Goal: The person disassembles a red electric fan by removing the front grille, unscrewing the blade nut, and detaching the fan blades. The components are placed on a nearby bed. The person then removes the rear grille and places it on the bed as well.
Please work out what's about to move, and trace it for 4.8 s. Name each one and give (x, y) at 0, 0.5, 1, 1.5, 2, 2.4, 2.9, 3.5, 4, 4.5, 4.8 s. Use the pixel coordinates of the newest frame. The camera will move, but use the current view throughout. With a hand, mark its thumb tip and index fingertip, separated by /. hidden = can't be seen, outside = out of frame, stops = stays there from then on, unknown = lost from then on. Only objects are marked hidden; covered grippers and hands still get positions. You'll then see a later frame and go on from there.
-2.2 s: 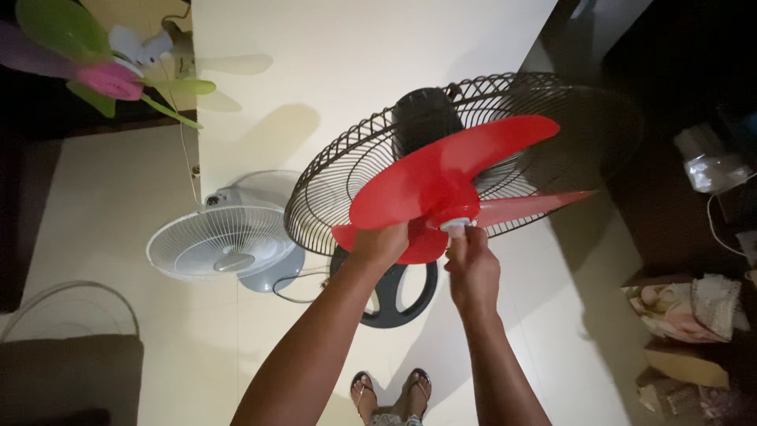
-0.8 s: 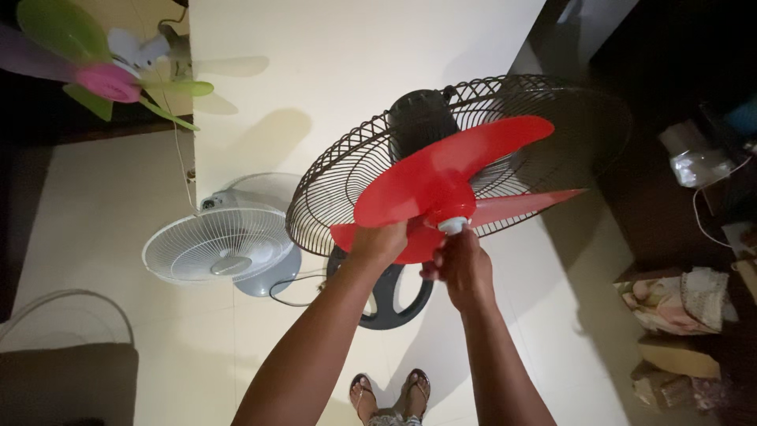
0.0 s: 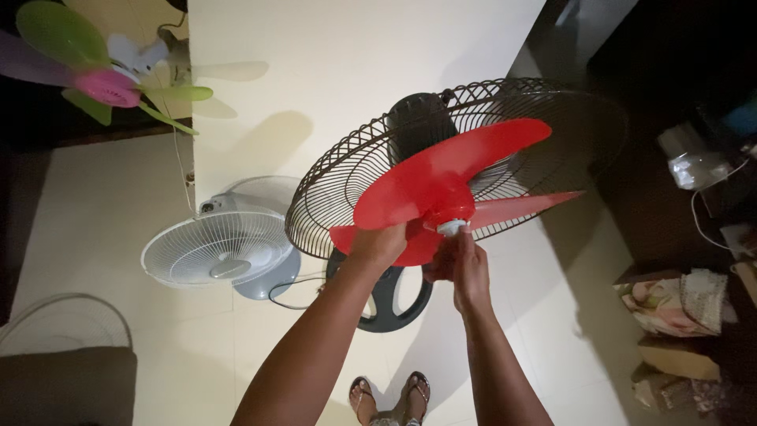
red three-blade fan propeller: (445, 202) (449, 199) (443, 200) (443, 199) (439, 199) (435, 196) (436, 198) (434, 195) (428, 190) stops
white blade nut: (452, 227) (456, 225) (453, 228) (454, 233) (468, 250) (471, 247) (457, 249) (479, 226) hidden hidden hidden
left hand: (401, 213)/(406, 201) (401, 215)/(406, 204) (396, 213)/(400, 202) (396, 211)/(401, 200) (392, 212)/(398, 200) (387, 209)/(391, 203) (390, 210)/(392, 205) (441, 231)/(412, 190) (426, 216)/(411, 197) (430, 218)/(409, 198) (434, 219)/(405, 195)
right hand: (469, 223)/(440, 238) (453, 228)/(450, 237) (468, 230)/(443, 243) (467, 234)/(443, 246) (463, 256)/(454, 244) (475, 242)/(471, 232) (464, 226)/(451, 232) (463, 218)/(475, 202) (442, 217)/(452, 166) stops

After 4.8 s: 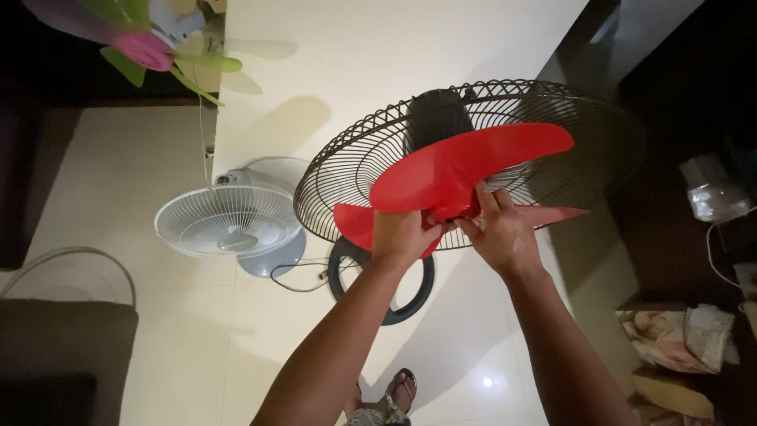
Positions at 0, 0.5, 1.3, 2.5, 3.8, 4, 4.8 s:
black wire rear fan grille: (464, 162) (464, 162) (464, 162) (464, 162) (464, 162) (464, 162) (483, 166)
left hand: (455, 224)/(429, 195) (454, 232)/(429, 199) (449, 228)/(430, 212) (442, 227)/(436, 214) (444, 236)/(435, 208) (438, 229)/(431, 205) (439, 192)/(435, 185)
right hand: (460, 221)/(479, 178) (457, 224)/(480, 181) (457, 223)/(479, 183) (459, 223)/(482, 190) (462, 224)/(478, 192) (462, 224)/(479, 189) (438, 232)/(476, 192)

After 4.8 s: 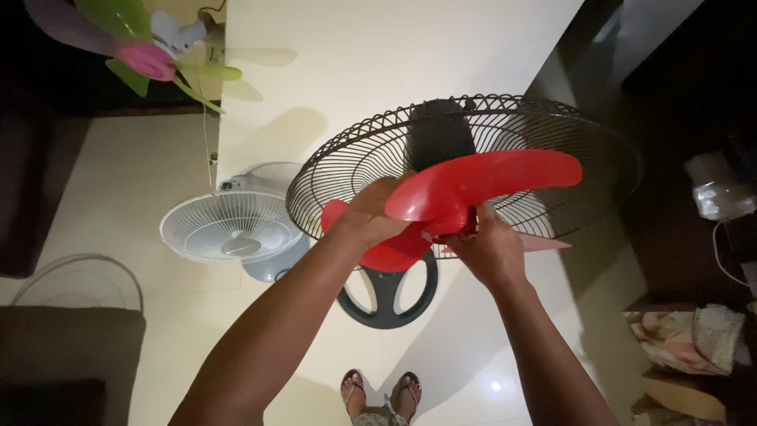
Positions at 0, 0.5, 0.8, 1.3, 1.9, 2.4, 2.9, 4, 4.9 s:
red three-blade fan propeller: (448, 213) (436, 212) (436, 214) (435, 219) (436, 241) (443, 252) (436, 244) (371, 288) (211, 367)
white blade nut: hidden hidden hidden hidden hidden hidden hidden (402, 293) (181, 392)
black wire rear fan grille: (461, 175) (451, 177) (453, 180) (451, 180) (444, 170) (426, 173) (428, 159) (428, 165) (428, 165)
left hand: (426, 200)/(423, 192) (437, 196)/(436, 182) (439, 200)/(440, 180) (433, 206)/(438, 178) (421, 211)/(442, 179) (389, 139)/(381, 111) (350, 110)/(327, 98) (241, 344)/(252, 331) outside
right hand: (427, 239)/(465, 198) (417, 240)/(452, 207) (417, 244)/(453, 212) (415, 245)/(450, 215) (434, 260)/(457, 231) (449, 265)/(465, 233) (439, 254)/(455, 218) (375, 308)/(391, 242) (205, 368)/(185, 358)

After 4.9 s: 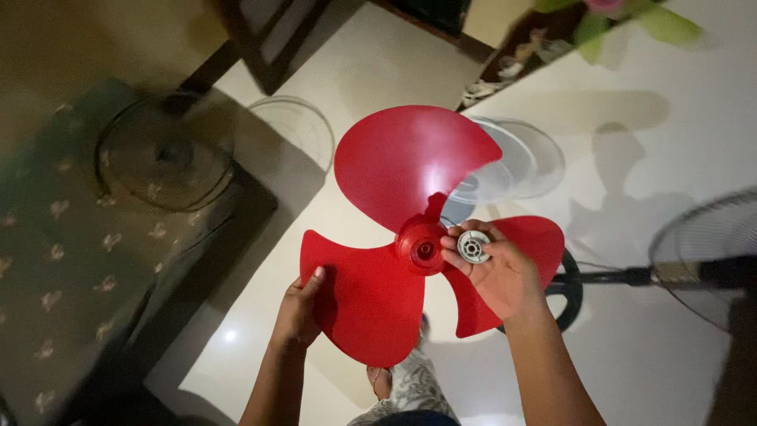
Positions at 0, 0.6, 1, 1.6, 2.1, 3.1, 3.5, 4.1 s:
red three-blade fan propeller: (423, 247) (242, 201) (124, 157) (122, 153) (170, 174) (182, 35) stops
white blade nut: (473, 246) (263, 186) (168, 150) (181, 145) (194, 167) (142, 131) stops
left hand: (320, 266)/(336, 269) (166, 260)/(187, 254) (73, 223)/(99, 219) (83, 203)/(99, 202) (126, 213)/(134, 220) (57, 81)/outside (171, 68)/(121, 7) (401, 144)/(403, 68)
right hand: (489, 242)/(469, 225) (276, 175)/(267, 175) (178, 144)/(177, 144) (184, 143)/(189, 144) (195, 165)/(210, 165) (48, 72)/(53, 35) (176, 70)/(186, 26) (403, 140)/(446, 115)

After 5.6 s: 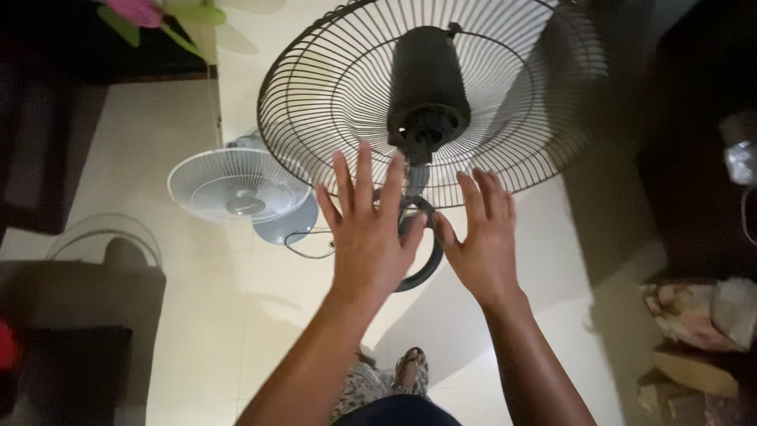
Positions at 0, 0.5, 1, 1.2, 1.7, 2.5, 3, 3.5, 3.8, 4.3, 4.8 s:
black wire rear fan grille: (432, 104) (434, 131) (453, 135) (455, 131) (448, 129) (450, 125) (458, 123) stops
black grille lock nut: (427, 125) (436, 154) (450, 150) (453, 149) (450, 148) (449, 145) stops
left hand: (425, 218)/(398, 153) (424, 81)/(385, 25) (427, 80)/(396, 49) (424, 75)/(395, 46) (412, 68)/(389, 49) (412, 68)/(396, 47) (411, 72)/(400, 45) (410, 59)/(400, 47) (390, 70)/(400, 42) (385, 65)/(396, 42) (387, 63)/(396, 41)
right hand: (438, 219)/(463, 176) (469, 158)/(440, 176) (439, 144)/(442, 167) (447, 141)/(446, 163) (442, 140)/(430, 164) (434, 141)/(437, 162) (424, 160)/(474, 139) (437, 148)/(476, 133) (450, 144)/(493, 136) (425, 171)/(452, 141) (430, 154)/(473, 135)

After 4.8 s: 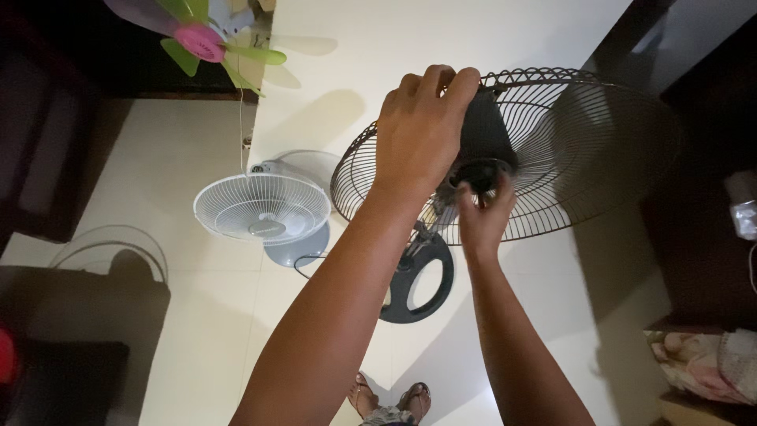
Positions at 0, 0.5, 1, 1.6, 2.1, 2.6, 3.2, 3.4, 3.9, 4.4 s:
black wire rear fan grille: (502, 156) (496, 156) (495, 155) (496, 150) (492, 149) stops
black grille lock nut: (479, 175) (475, 177) (473, 175) (476, 170) (472, 169) stops
left hand: (451, 99)/(464, 83) (451, 98)/(461, 79) (447, 97)/(459, 77) (447, 91)/(460, 73) (446, 90)/(455, 68) (443, 88)/(453, 70) (446, 90)/(455, 72) (445, 92)/(453, 73) (444, 91)/(451, 71) (442, 86)/(449, 67)
right hand: (461, 184)/(501, 172) (460, 196)/(490, 171) (454, 204)/(477, 178) (443, 205)/(456, 180) (437, 207)/(438, 185) (456, 195)/(477, 167) (462, 197)/(482, 169) (447, 198)/(460, 170) (453, 196)/(473, 167) (441, 201)/(443, 181)

